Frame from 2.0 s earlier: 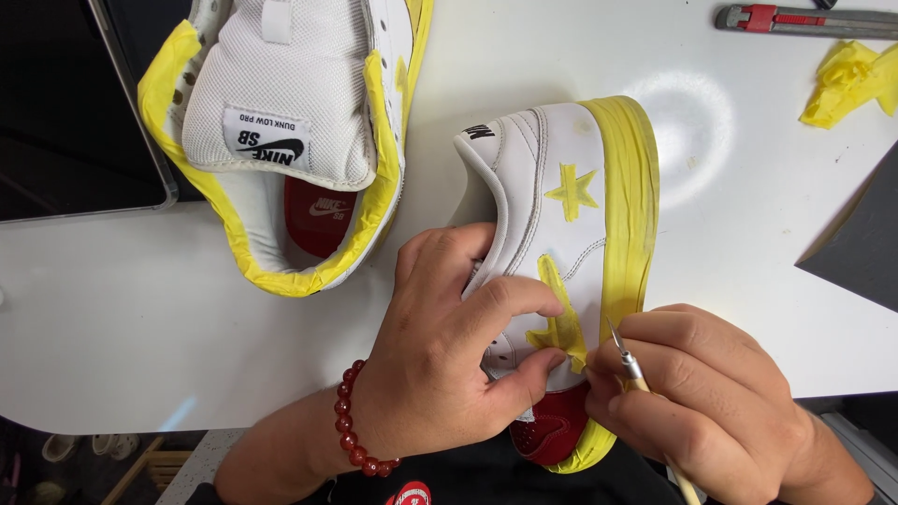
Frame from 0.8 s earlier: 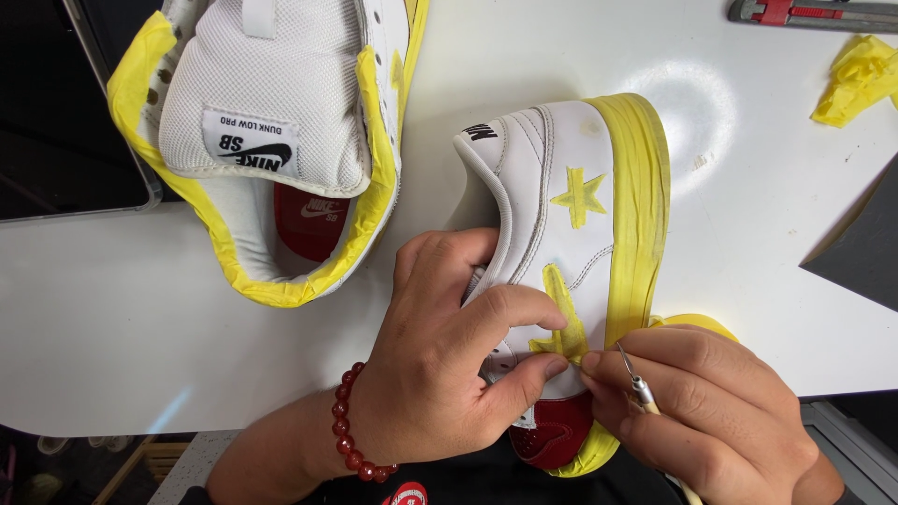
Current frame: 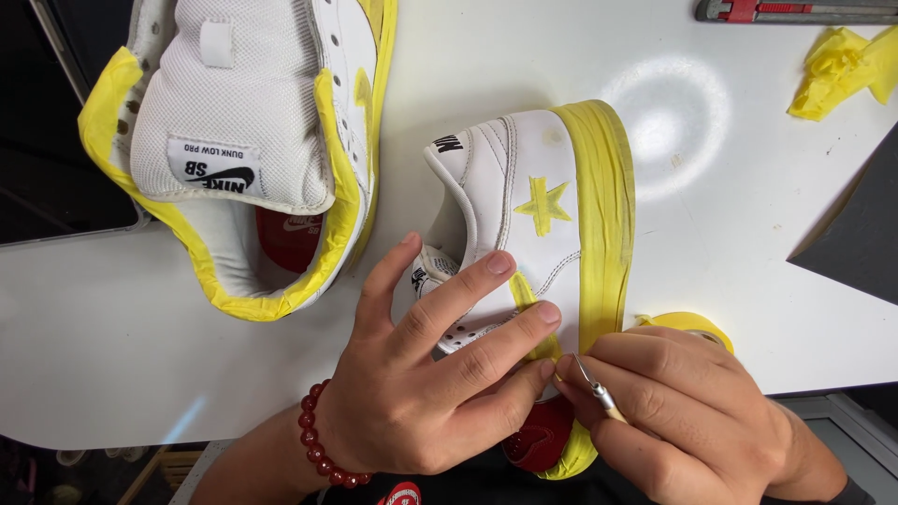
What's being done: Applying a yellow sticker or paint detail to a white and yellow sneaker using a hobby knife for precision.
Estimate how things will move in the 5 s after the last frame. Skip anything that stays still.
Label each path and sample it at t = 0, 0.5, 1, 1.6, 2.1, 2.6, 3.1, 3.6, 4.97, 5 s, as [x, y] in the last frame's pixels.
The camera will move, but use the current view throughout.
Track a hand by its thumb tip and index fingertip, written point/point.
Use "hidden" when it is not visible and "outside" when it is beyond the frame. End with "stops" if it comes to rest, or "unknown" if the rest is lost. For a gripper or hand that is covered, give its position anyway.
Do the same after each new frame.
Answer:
white sneaker with red toe and yellow-taped sole: [544, 274] [546, 276] [546, 276] [542, 276] [552, 280] [546, 278] [542, 277] [542, 273] [511, 282] [510, 281]
hobby knife with wooden handle: [645, 457] [661, 454] [658, 451] [603, 459] [651, 451] [652, 458] [657, 456] [670, 453] [878, 162] [858, 154]
left hand: [536, 368]/[521, 374] [537, 371]/[521, 380] [531, 375]/[532, 380] [539, 389]/[517, 381] [523, 388]/[511, 400] [528, 381]/[525, 384] [535, 371]/[533, 384] [537, 370]/[540, 376] [519, 355]/[502, 342] [517, 352]/[502, 339]
right hand: [560, 399]/[607, 399] [558, 389]/[622, 399] [559, 387]/[610, 385] [580, 427]/[589, 417] [551, 406]/[610, 398] [548, 385]/[607, 389] [543, 396]/[611, 403] [552, 384]/[628, 397] [866, 43]/[896, 77] [855, 38]/[882, 68]

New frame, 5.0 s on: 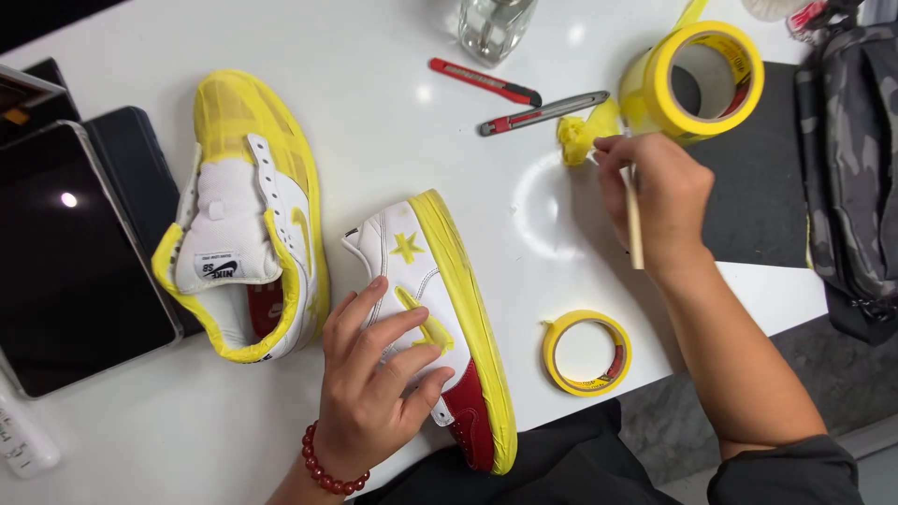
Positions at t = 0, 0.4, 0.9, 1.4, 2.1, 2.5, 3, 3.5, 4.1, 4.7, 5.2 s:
white sneaker with red toe and yellow-taped sole: [434, 316] [434, 330] [463, 320] [448, 358] [438, 376] [442, 380] [445, 384] stops
hobby knife with wooden handle: [633, 206] [582, 182] [651, 196] [605, 423] [544, 479] [537, 486] [524, 489] stops
left hand: [450, 368]/[431, 354] [443, 372]/[431, 351] [442, 340]/[387, 276] [441, 374]/[412, 289] [438, 418]/[417, 334] [440, 421]/[420, 339] [444, 429]/[425, 346] [445, 430]/[424, 347] [448, 427]/[427, 346] stops
right hand: [603, 149]/[619, 161] [576, 157]/[581, 154] [646, 149]/[661, 152] [545, 396]/[522, 384] [505, 457]/[522, 462] [505, 463]/[519, 462] [500, 477]/[521, 466] [498, 475]/[518, 464] [499, 471]/[521, 462] [499, 476]/[524, 467] [500, 479]/[527, 471]

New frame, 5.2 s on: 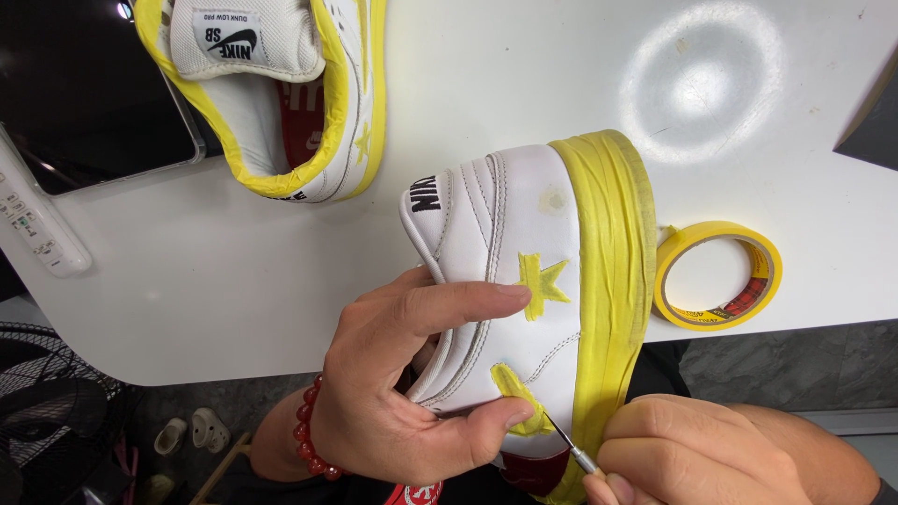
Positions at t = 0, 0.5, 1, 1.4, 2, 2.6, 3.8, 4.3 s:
white sneaker with red toe and yellow-taped sole: [530, 345] [533, 346] [535, 347] [538, 349] [538, 351] [544, 351] [542, 375] [549, 377]
hobby knife with wooden handle: [610, 490] [610, 489] [611, 491] [615, 493] [682, 493] [691, 500] [749, 468] [750, 467]
left hand: [520, 403]/[512, 293] [521, 404]/[516, 295] [523, 404]/[516, 298] [523, 404]/[520, 298] [525, 412]/[519, 300] [527, 421]/[542, 306] [524, 414]/[594, 244] [531, 420]/[606, 236]
right hand: [572, 465]/[613, 464] [576, 457]/[611, 453] [575, 462]/[611, 460] [574, 458]/[611, 456] [605, 463]/[650, 463] [595, 457]/[637, 454] [642, 465]/[660, 461] [641, 463]/[658, 455]

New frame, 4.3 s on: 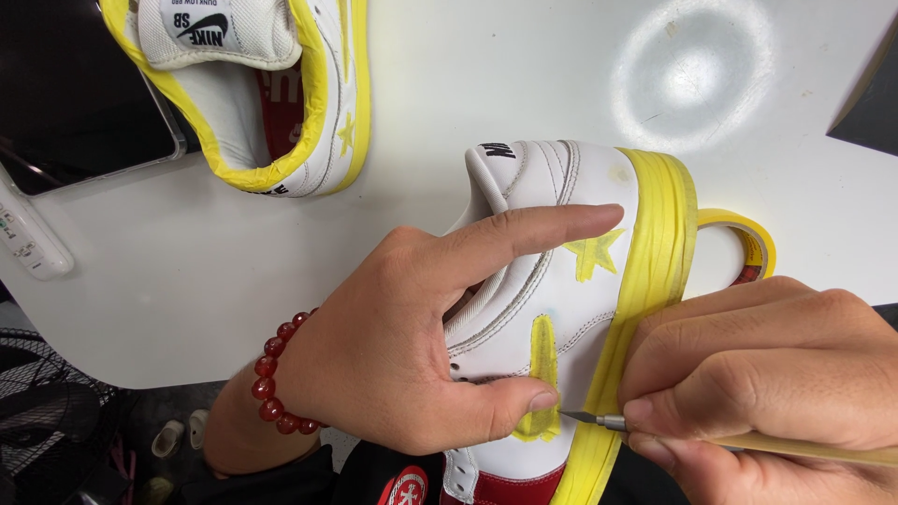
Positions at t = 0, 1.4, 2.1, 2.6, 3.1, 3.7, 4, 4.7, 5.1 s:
hobby knife with wooden handle: [751, 442] [753, 424] [755, 409] [757, 416] [758, 428] [767, 395] [763, 381] [761, 363] [756, 368]
left hand: [531, 398]/[603, 215] [534, 400]/[601, 230] [534, 399]/[595, 240] [537, 399]/[600, 249] [543, 404]/[606, 244] [545, 408]/[614, 245] [540, 403]/[608, 233] [536, 394]/[612, 212] [536, 396]/[605, 213]
right hand: [641, 441]/[658, 433] [643, 424]/[656, 422] [656, 416]/[660, 417] [649, 420]/[666, 423] [638, 417]/[659, 422] [656, 418]/[670, 427] [664, 408]/[670, 415] [655, 376]/[671, 386] [660, 390]/[682, 398]

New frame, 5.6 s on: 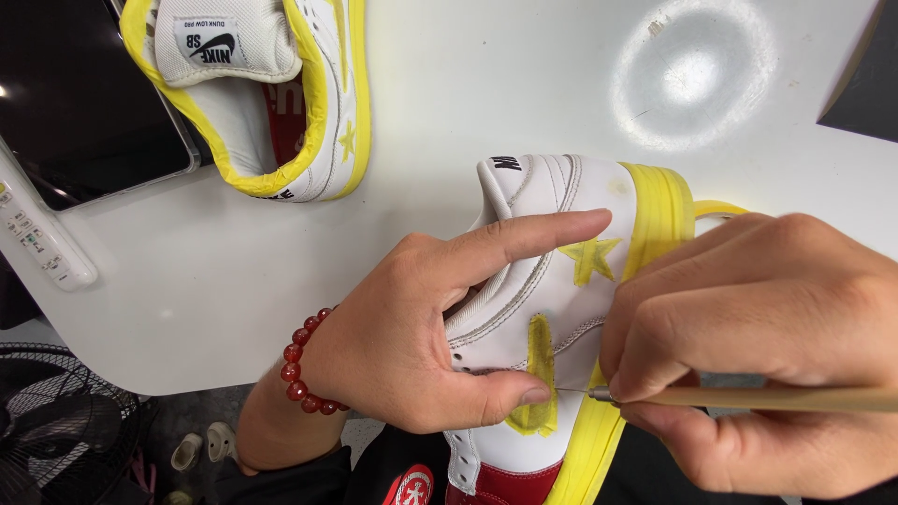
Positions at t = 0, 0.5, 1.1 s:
hobby knife with wooden handle: [744, 398] [752, 457] [749, 459]
right hand: [649, 422]/[673, 413] [653, 444]/[684, 427] [648, 446]/[669, 432]

